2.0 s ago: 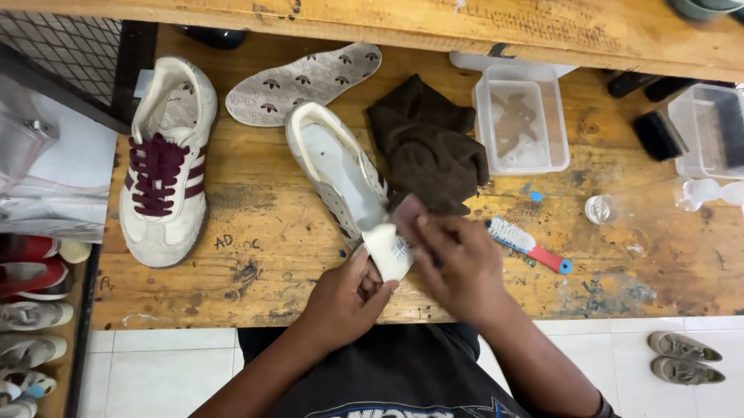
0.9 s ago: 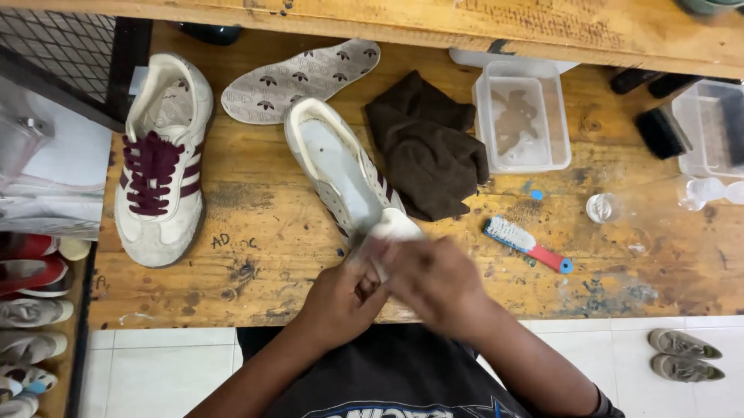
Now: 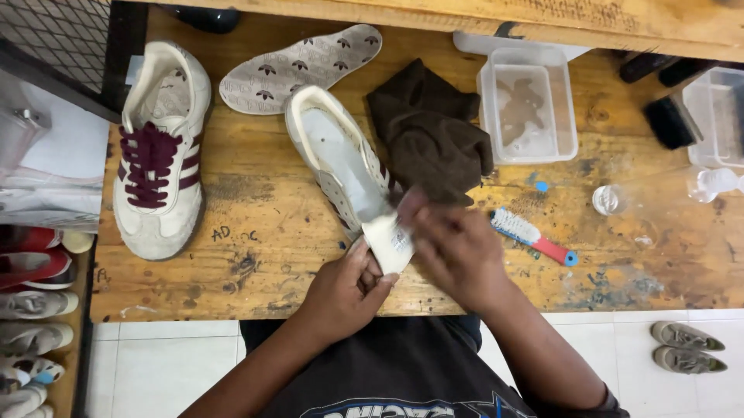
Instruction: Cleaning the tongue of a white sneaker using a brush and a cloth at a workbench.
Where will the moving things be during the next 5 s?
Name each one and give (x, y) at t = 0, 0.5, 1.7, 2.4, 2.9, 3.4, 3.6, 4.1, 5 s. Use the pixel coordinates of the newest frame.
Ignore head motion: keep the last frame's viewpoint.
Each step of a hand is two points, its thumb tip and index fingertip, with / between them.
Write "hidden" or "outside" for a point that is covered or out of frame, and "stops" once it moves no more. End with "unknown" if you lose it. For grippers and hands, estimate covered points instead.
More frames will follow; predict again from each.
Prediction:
brown wooden shoe brush: (416, 214) (411, 216) (393, 230) (414, 219) (399, 223) (399, 221) (418, 209) (419, 207) (372, 263)
left hand: (396, 279)/(376, 274) (397, 277)/(377, 275) (390, 273)/(377, 269) (388, 274)/(379, 264) (388, 278)/(379, 258) (389, 280)/(384, 259) (392, 280)/(378, 269) (386, 276)/(377, 237) (388, 269)/(376, 265)
right hand: (419, 242)/(422, 216) (420, 239)/(416, 230) (399, 267)/(393, 248) (411, 255)/(410, 232) (406, 257)/(405, 234) (408, 251)/(409, 231) (409, 246)/(411, 233) (409, 248)/(402, 227) (392, 266)/(380, 251)

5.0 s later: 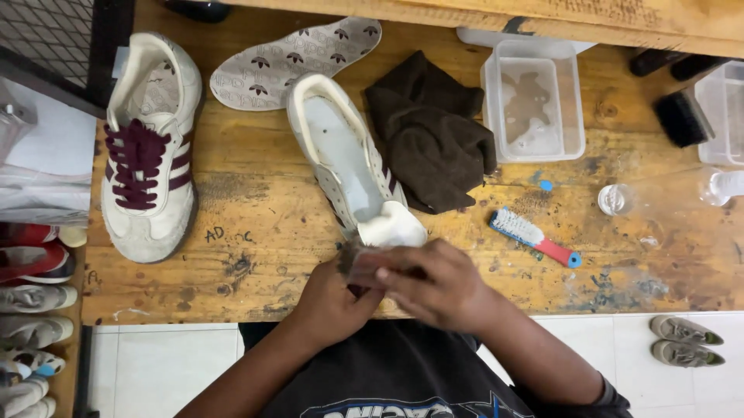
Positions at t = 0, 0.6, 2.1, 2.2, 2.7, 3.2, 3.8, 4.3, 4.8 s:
brown wooden shoe brush: (370, 268) (418, 206) (409, 217) (385, 239) (551, 190) (553, 192) (562, 196) stops
dark brown cloth: (430, 132) (430, 132) (430, 132) (430, 132) (430, 132) (430, 132) (430, 132) (489, 134) (493, 378)
left hand: (387, 273)/(374, 268) (391, 280)/(375, 272) (384, 277)/(374, 253) (383, 278)/(373, 250) (387, 278)/(381, 239) (387, 283)/(374, 224) (338, 276)/(324, 236) (350, 296)/(325, 221) (555, 291)/(536, 310)
right hand: (391, 271)/(379, 256) (410, 249)/(409, 234) (407, 254)/(400, 242) (405, 261)/(398, 244) (546, 215)/(565, 192) (568, 212)/(563, 185) (458, 198)/(471, 143) (532, 183)/(545, 146) (522, 412)/(507, 361)

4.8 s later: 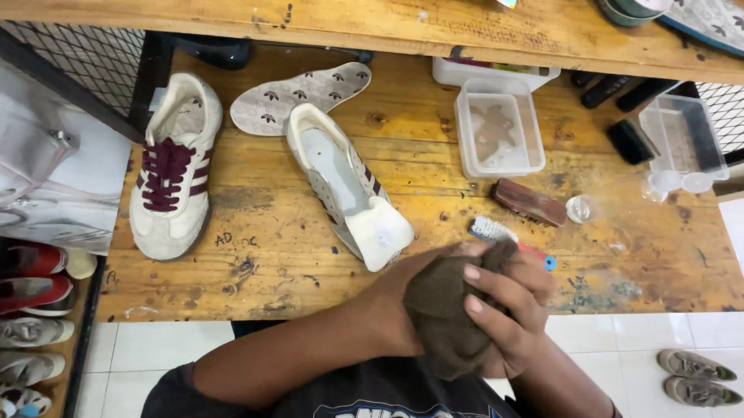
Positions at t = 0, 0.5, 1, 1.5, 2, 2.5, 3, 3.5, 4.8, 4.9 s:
unlaced white sneaker: (345, 186) (345, 186) (332, 177) (336, 179) (342, 182) (347, 188) stops
dark brown cloth: (453, 308) (493, 275) (362, 222) (372, 234) (379, 245) (445, 246) (399, 230) (414, 220) (435, 249) (452, 219)
left hand: (496, 235)/(486, 256) (458, 307)/(457, 262) (346, 242)/(353, 248) (331, 241)/(347, 245) (307, 132)/(296, 99) (301, 137)/(296, 98) (300, 134)/(300, 97) stops
right hand: (482, 345)/(468, 302) (508, 283)/(511, 263) (377, 247)/(356, 226) (377, 262)/(362, 257) (384, 282)/(372, 263) (455, 250)/(439, 238) (399, 260)/(390, 236) (435, 247)/(420, 220) (457, 244)/(437, 226) (491, 221)/(469, 191)

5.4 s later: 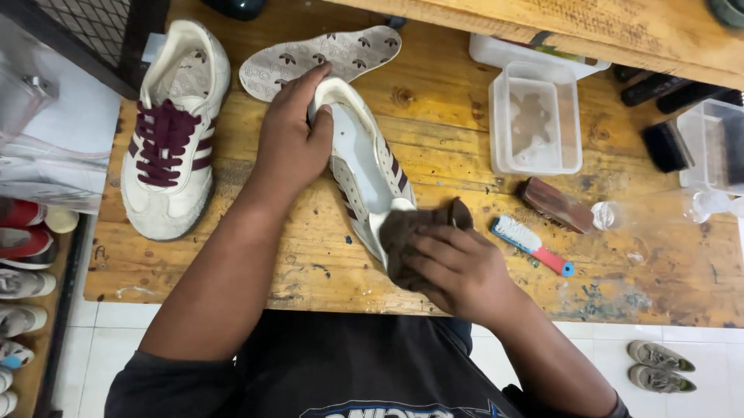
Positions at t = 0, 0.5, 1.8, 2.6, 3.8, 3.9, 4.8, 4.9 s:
unlaced white sneaker: (367, 174) (366, 173) (369, 174) (378, 163) (386, 159) (385, 159) stops
dark brown cloth: (416, 242) (440, 236) (494, 252) (502, 223) (435, 253) (441, 247) (450, 188) (465, 172)
left hand: (323, 107)/(328, 63) (323, 108)/(327, 64) (321, 108)/(325, 64) (404, 266)/(415, 245) (397, 182)/(402, 176) (395, 181)/(400, 175) (394, 196)/(402, 196) (393, 197)/(401, 199)
right hand: (409, 279)/(408, 258) (462, 278)/(448, 248) (532, 264)/(524, 243) (541, 232)/(537, 206) (430, 281)/(428, 269) (438, 284)/(437, 265) (445, 220)/(444, 210) (462, 195)/(461, 180)

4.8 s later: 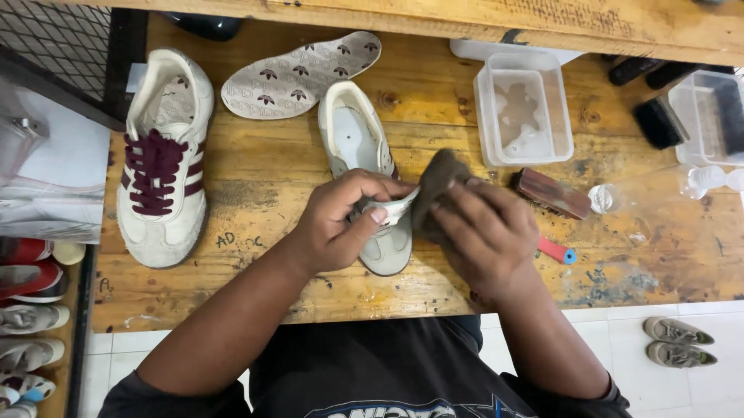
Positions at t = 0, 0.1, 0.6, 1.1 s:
dark brown cloth: (439, 192) (453, 174) (452, 111) (442, 157)
left hand: (383, 208)/(391, 206) (381, 208)/(390, 210) (391, 239)/(398, 235) (384, 281)/(392, 279)
right hand: (438, 224)/(436, 214) (453, 198)/(450, 183) (467, 152)/(463, 114) (432, 264)/(429, 249)

